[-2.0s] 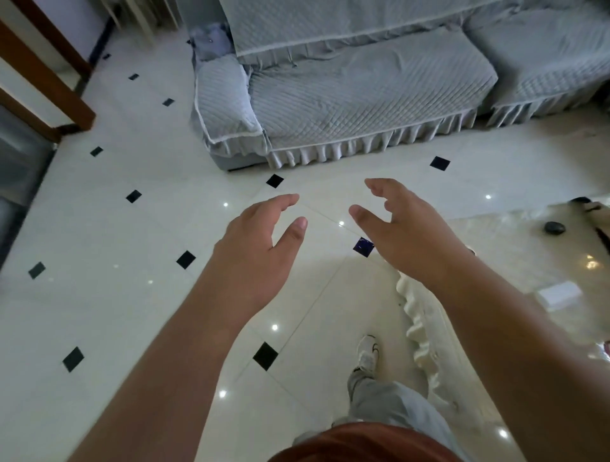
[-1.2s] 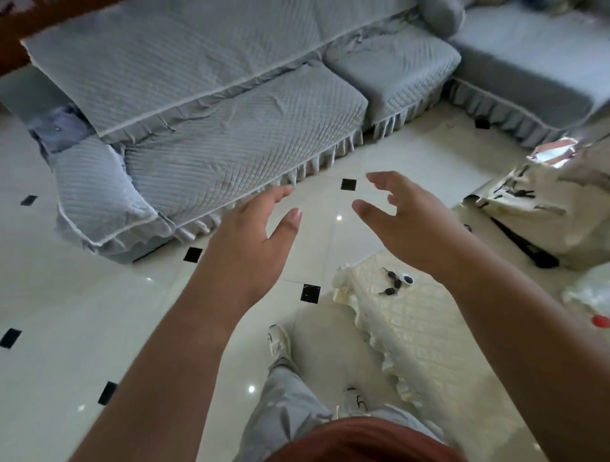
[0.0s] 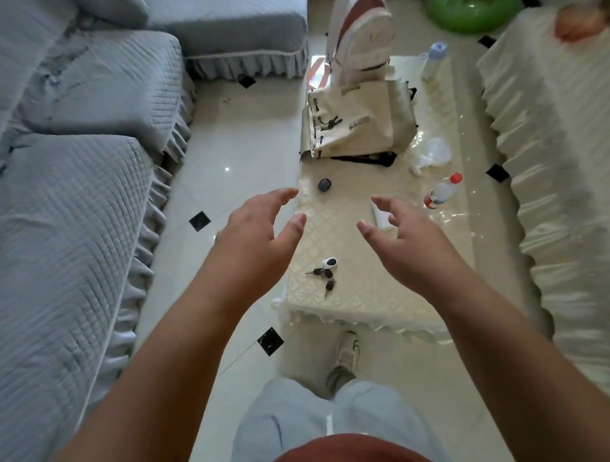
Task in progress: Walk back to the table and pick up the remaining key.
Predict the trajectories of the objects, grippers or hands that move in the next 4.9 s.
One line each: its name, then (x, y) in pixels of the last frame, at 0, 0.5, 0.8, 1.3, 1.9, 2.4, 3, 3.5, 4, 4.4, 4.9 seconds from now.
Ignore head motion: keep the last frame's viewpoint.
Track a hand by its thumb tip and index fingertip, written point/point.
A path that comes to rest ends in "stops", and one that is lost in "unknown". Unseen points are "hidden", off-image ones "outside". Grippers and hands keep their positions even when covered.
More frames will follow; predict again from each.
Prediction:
key bunch with white fob: (325, 269) (325, 269) (325, 269) (325, 269) (325, 269) (325, 269) (327, 267) (330, 268) (329, 262) (333, 245) (336, 189)
single black-headed key: (330, 286) (330, 286) (330, 286) (330, 286) (330, 286) (330, 286) (330, 288) (332, 291) (338, 277) (351, 243) (377, 204)
left hand: (302, 214)/(296, 186) (316, 200)/(320, 181) (303, 220)/(310, 203) (323, 246)/(326, 230) (317, 266)/(318, 259) (322, 273)/(318, 265) (320, 270)/(318, 267) (326, 271)/(324, 268) (327, 263)/(325, 262) (331, 238)/(327, 238) (343, 161)/(330, 161)
right hand: (362, 219)/(374, 192) (364, 221)/(379, 205) (356, 245)/(375, 229) (363, 263)/(378, 249) (351, 275)/(361, 262) (337, 284)/(344, 276) (324, 289)/(335, 282) (328, 291)/(334, 292) (331, 276)/(338, 278) (360, 231)/(366, 241) (379, 186)/(393, 188)

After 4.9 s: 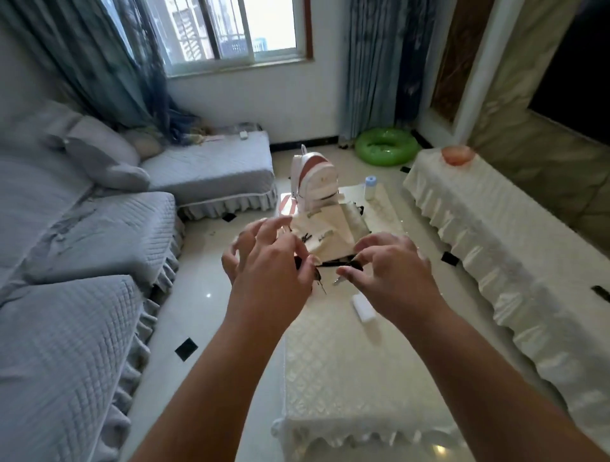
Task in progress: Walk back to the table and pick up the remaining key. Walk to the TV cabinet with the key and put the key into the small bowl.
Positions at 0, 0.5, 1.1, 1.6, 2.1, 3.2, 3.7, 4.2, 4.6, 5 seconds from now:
key bunch with white fob: (314, 272) (291, 258) (273, 292) (461, 413) outside outside outside outside outside outside
single black-headed key: (340, 278) (345, 235) (354, 317) outside outside outside outside outside outside outside
left hand: (314, 254)/(307, 255) (309, 241)/(300, 240) (321, 284)/(318, 283) (471, 396)/(466, 392) outside outside outside outside outside outside
right hand: (338, 266)/(348, 267) (349, 226)/(350, 225) (369, 312)/(375, 315) outside outside outside outside outside outside outside

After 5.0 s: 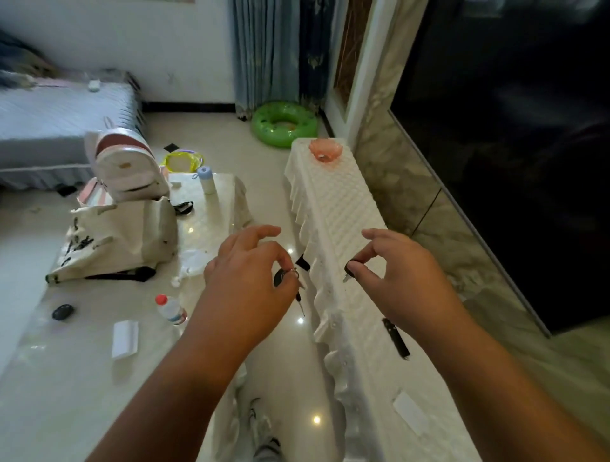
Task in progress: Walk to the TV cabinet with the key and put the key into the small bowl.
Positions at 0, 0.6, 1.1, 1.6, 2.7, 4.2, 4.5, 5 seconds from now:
key bunch with white fob: (290, 281) (236, 173) (247, 101) (254, 70) (251, 17) (331, 10) (334, 21) (333, 54)
single black-headed key: (350, 271) (278, 168) (279, 96) (281, 72) (274, 23) (340, 22) (337, 37) (337, 68)
left hand: (297, 272)/(294, 270) (241, 167)/(239, 166) (250, 98)/(248, 97) (255, 69)/(254, 66) (252, 16)/(251, 15) (333, 10)/(332, 7) (335, 23)/(335, 18) (333, 56)/(333, 53)
right hand: (346, 264)/(353, 264) (277, 162)/(281, 163) (278, 93)/(281, 94) (281, 71)/(282, 71) (274, 20)/(276, 21) (342, 19)/(342, 22) (339, 35)/(339, 37) (340, 67)/(339, 69)

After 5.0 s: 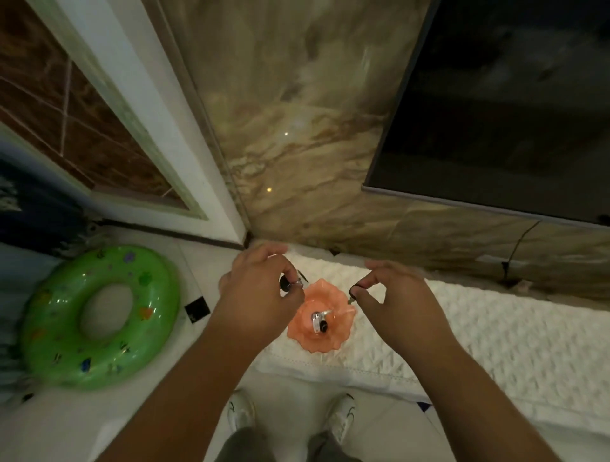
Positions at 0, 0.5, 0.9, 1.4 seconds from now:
key bunch with white fob: (292, 283) (311, 295) (306, 309) (308, 320)
single black-headed key: (353, 295) (336, 309) (330, 329) (322, 336)
left hand: (298, 285)/(296, 283) (314, 300)/(312, 298) (308, 312)/(306, 310) (308, 320)/(307, 318)
right hand: (355, 288)/(356, 291) (334, 308)/(338, 309) (328, 329)/(330, 326) (323, 335)/(324, 337)

